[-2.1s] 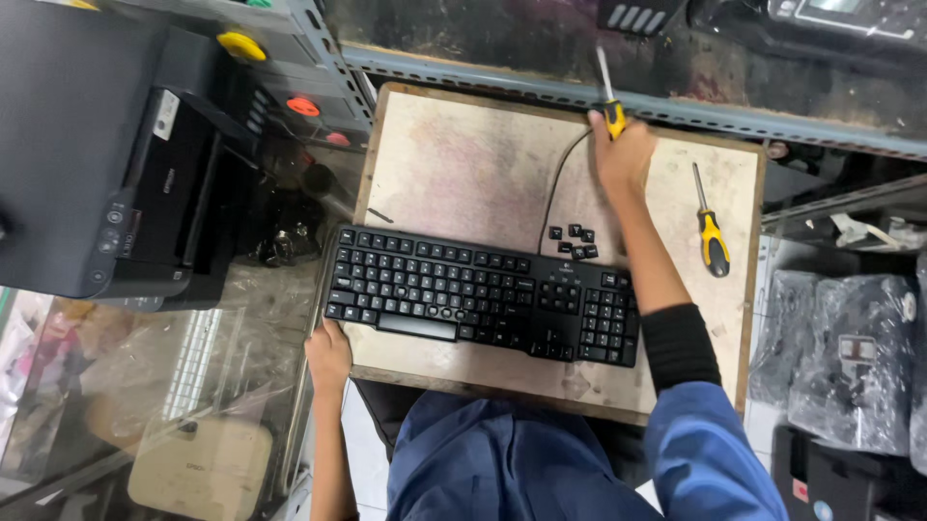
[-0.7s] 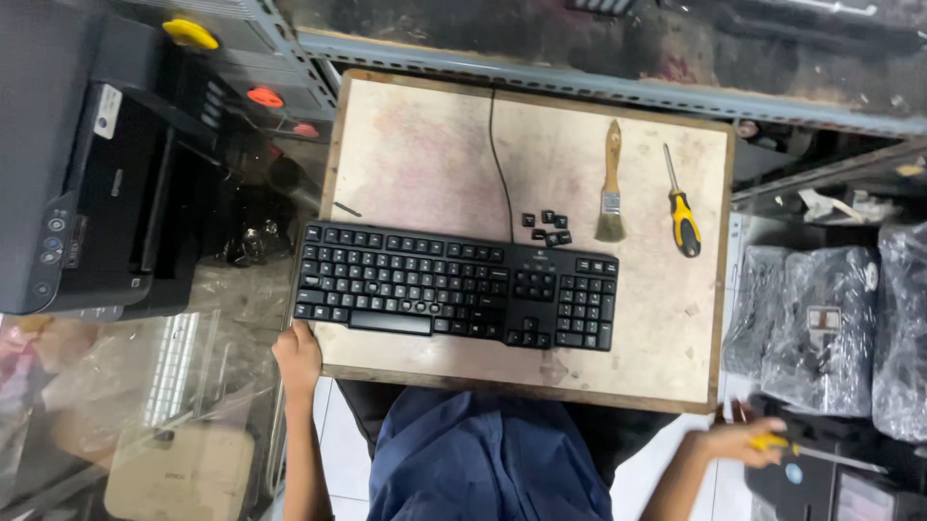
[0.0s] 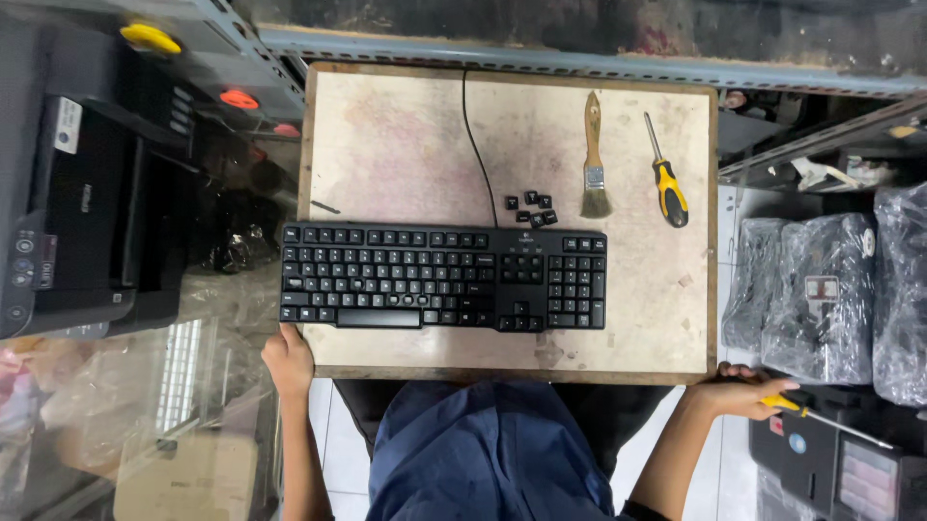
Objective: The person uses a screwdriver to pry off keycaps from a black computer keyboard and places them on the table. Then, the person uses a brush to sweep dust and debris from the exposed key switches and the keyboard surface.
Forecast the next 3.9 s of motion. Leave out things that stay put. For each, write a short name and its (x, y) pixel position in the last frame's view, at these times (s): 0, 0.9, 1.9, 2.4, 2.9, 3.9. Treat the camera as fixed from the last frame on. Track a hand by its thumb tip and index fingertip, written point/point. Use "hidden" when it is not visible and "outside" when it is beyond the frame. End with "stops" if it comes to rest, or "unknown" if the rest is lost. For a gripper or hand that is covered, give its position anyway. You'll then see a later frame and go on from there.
yellow and black flathead screwdriver: (804, 412) (587, 360) (588, 365) (582, 366) (582, 361) (566, 356)
left hand: (284, 324)/(295, 345) (531, 334)/(532, 298) (538, 327)/(538, 311) (542, 329)/(545, 322) (522, 323)/(535, 314) (510, 332)/(517, 314)
right hand: (794, 383)/(761, 383) (580, 376)/(591, 360) (619, 388)/(604, 357) (584, 385)/(592, 362) (586, 380)/(591, 358) (571, 373)/(571, 348)

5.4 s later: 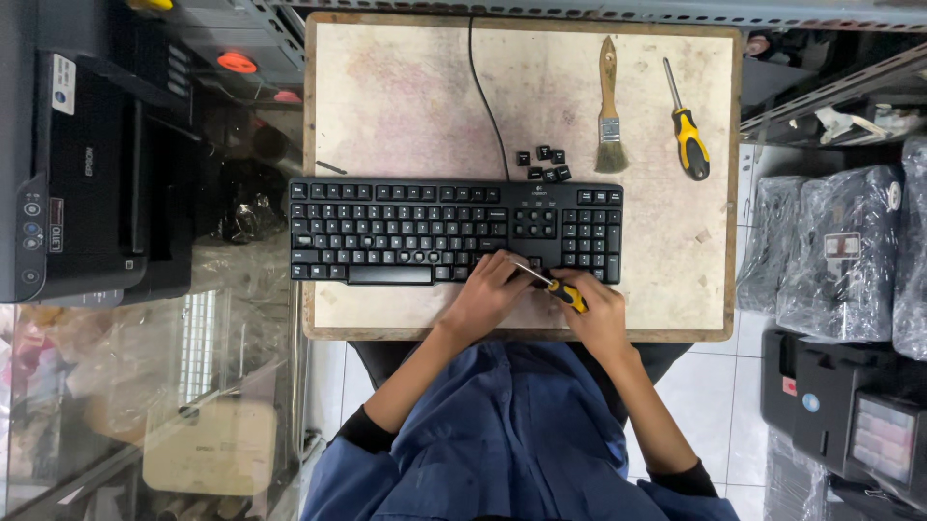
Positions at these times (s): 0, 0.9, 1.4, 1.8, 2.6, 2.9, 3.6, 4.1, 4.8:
yellow and black flathead screwdriver: (553, 285) (555, 207) (570, 202) (594, 309) (593, 297) (589, 299) (647, 248) (637, 237) (637, 237)
wooden-handled paintbrush: (610, 109) (610, 109) (610, 109) (610, 109) (610, 109) (610, 109) (610, 109) (610, 109) (644, 85)
left hand: (537, 282)/(534, 279) (518, 234)/(521, 225) (516, 213)/(515, 201) (536, 276)/(541, 255) (541, 264)/(536, 258) (544, 262)/(538, 256) (493, 154)/(492, 142) (484, 150)/(482, 142) (538, 273)/(499, 209)
right hand: (554, 287)/(557, 288) (527, 227)/(551, 221) (551, 218)/(571, 222) (593, 328)/(601, 307) (590, 314)/(591, 291) (584, 316)/(588, 295) (635, 267)/(655, 250) (642, 156)/(659, 147) (616, 117)/(615, 112)

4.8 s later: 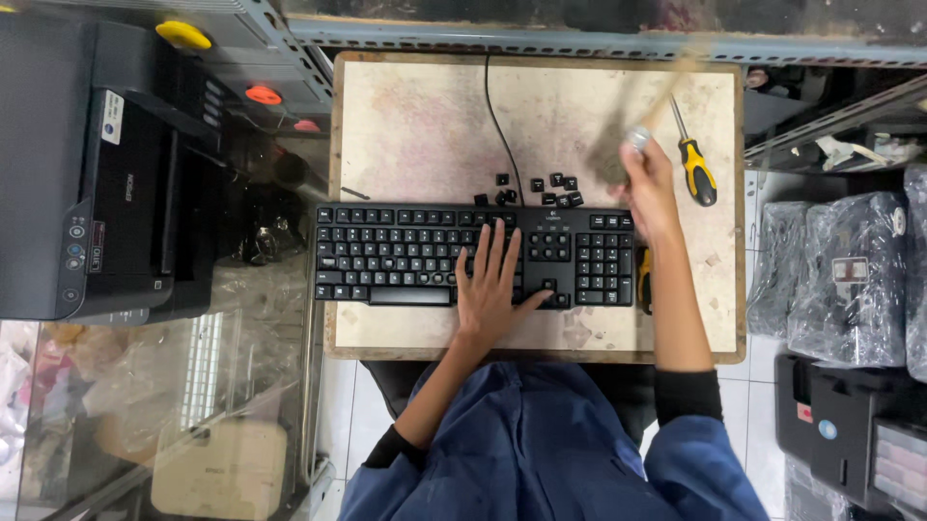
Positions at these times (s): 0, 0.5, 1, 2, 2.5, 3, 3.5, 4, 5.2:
wooden-handled paintbrush: (652, 116) (555, 275) (573, 241) (585, 226) (577, 235) (567, 237) (572, 280) (561, 295) (596, 274)
left hand: (554, 293)/(517, 232) (547, 291)/(521, 231) (553, 286)/(522, 231) (551, 281)/(526, 230) (553, 283)/(525, 229) (554, 297)/(524, 229) (546, 309)/(524, 228) (545, 310)/(525, 228) (544, 308)/(535, 229)
right hand: (626, 145)/(624, 140) (527, 258)/(529, 259) (550, 232)/(558, 250) (578, 231)/(582, 234) (556, 224)/(544, 225) (543, 255)/(562, 258) (551, 302)/(575, 305) (539, 297)/(532, 299) (560, 263)/(579, 288)

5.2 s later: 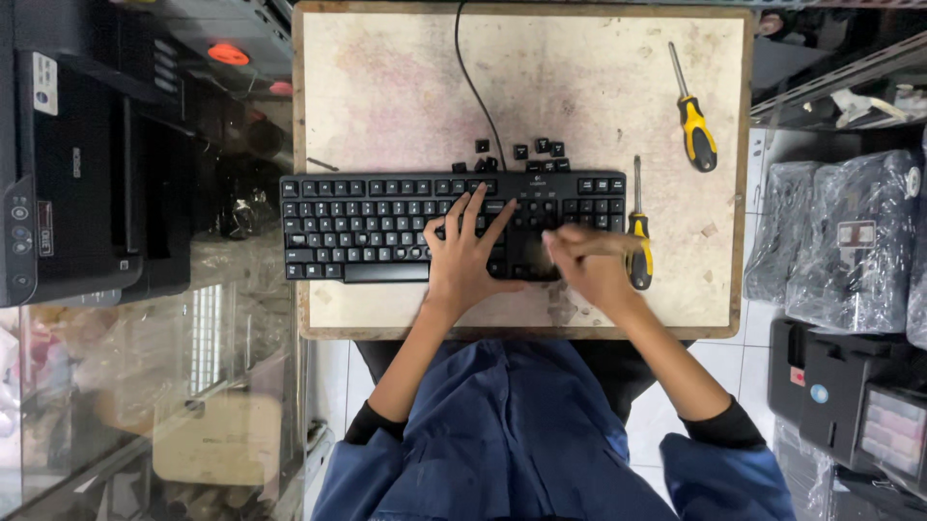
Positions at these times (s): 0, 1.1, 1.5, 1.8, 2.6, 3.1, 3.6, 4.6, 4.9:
wooden-handled paintbrush: (579, 250) (579, 296) (597, 247) (559, 198) (537, 237) (575, 207) (596, 215) (557, 220) (567, 211)
left hand: (525, 285)/(515, 202) (516, 289)/(513, 207) (524, 286)/(508, 202) (532, 271)/(503, 199) (528, 267)/(504, 200) (530, 267)/(504, 200) (526, 272)/(500, 203) (526, 258)/(506, 203) (532, 256)/(505, 204)
right hand: (542, 238)/(562, 264) (537, 283)/(535, 294) (554, 243)/(549, 252) (530, 193)/(542, 207) (509, 206)/(523, 233) (557, 194)/(567, 209) (569, 178)/(582, 155) (523, 199)/(546, 236) (529, 204)/(547, 229)

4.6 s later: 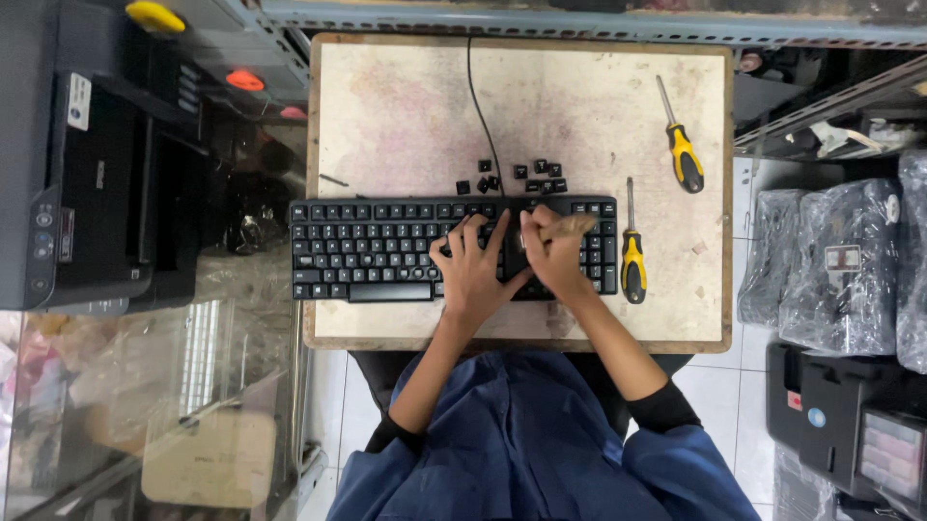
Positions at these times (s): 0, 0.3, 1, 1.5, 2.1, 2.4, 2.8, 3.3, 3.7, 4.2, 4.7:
wooden-handled paintbrush: (555, 232) (564, 223) (567, 221) (557, 234) (556, 232) (552, 243) (561, 226) (593, 222) (543, 236) (605, 233) (599, 216)
left hand: (526, 269)/(507, 216) (531, 267)/(506, 216) (528, 264)/(504, 215) (529, 265)/(497, 229) (522, 256)/(499, 218) (520, 256)/(501, 218) (518, 256)/(500, 217) (518, 253)/(499, 218) (525, 265)/(499, 218) (535, 297)/(503, 217) (528, 298)/(503, 215)
right hand: (523, 212)/(544, 247) (528, 216)/(546, 240) (546, 205)/(555, 226) (536, 252)/(537, 239) (533, 212)/(532, 224) (527, 215)/(542, 252) (543, 195)/(538, 233) (564, 202)/(581, 221) (509, 229)/(522, 246) (559, 222)/(563, 210) (559, 210)/(556, 197)

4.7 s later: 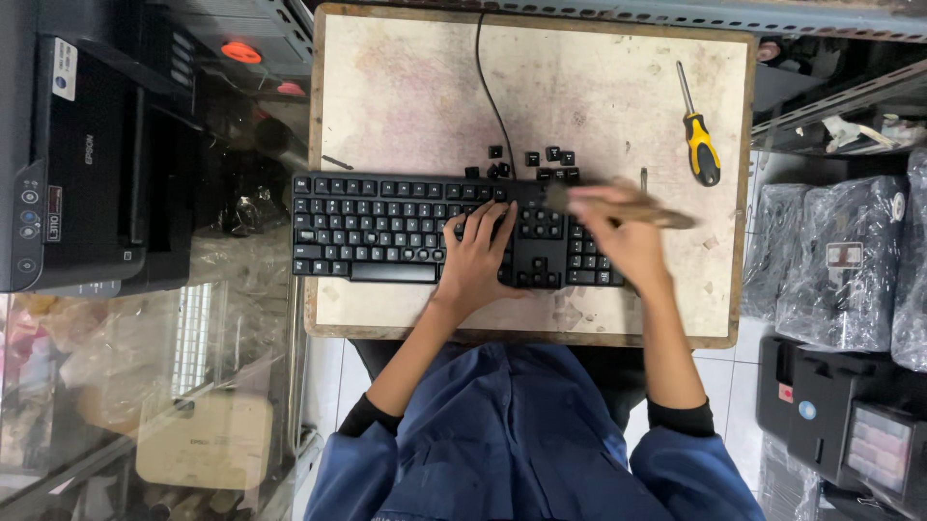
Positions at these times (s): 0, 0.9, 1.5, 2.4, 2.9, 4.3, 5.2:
wooden-handled paintbrush: (617, 210) (594, 213) (598, 195) (625, 206) (577, 203) (525, 244) (579, 259)
right hand: (575, 202)/(572, 189) (558, 224)/(552, 230) (563, 202)/(572, 222) (596, 188)/(590, 201) (547, 209)/(543, 232) (514, 268)/(538, 286) (555, 257)/(563, 283)

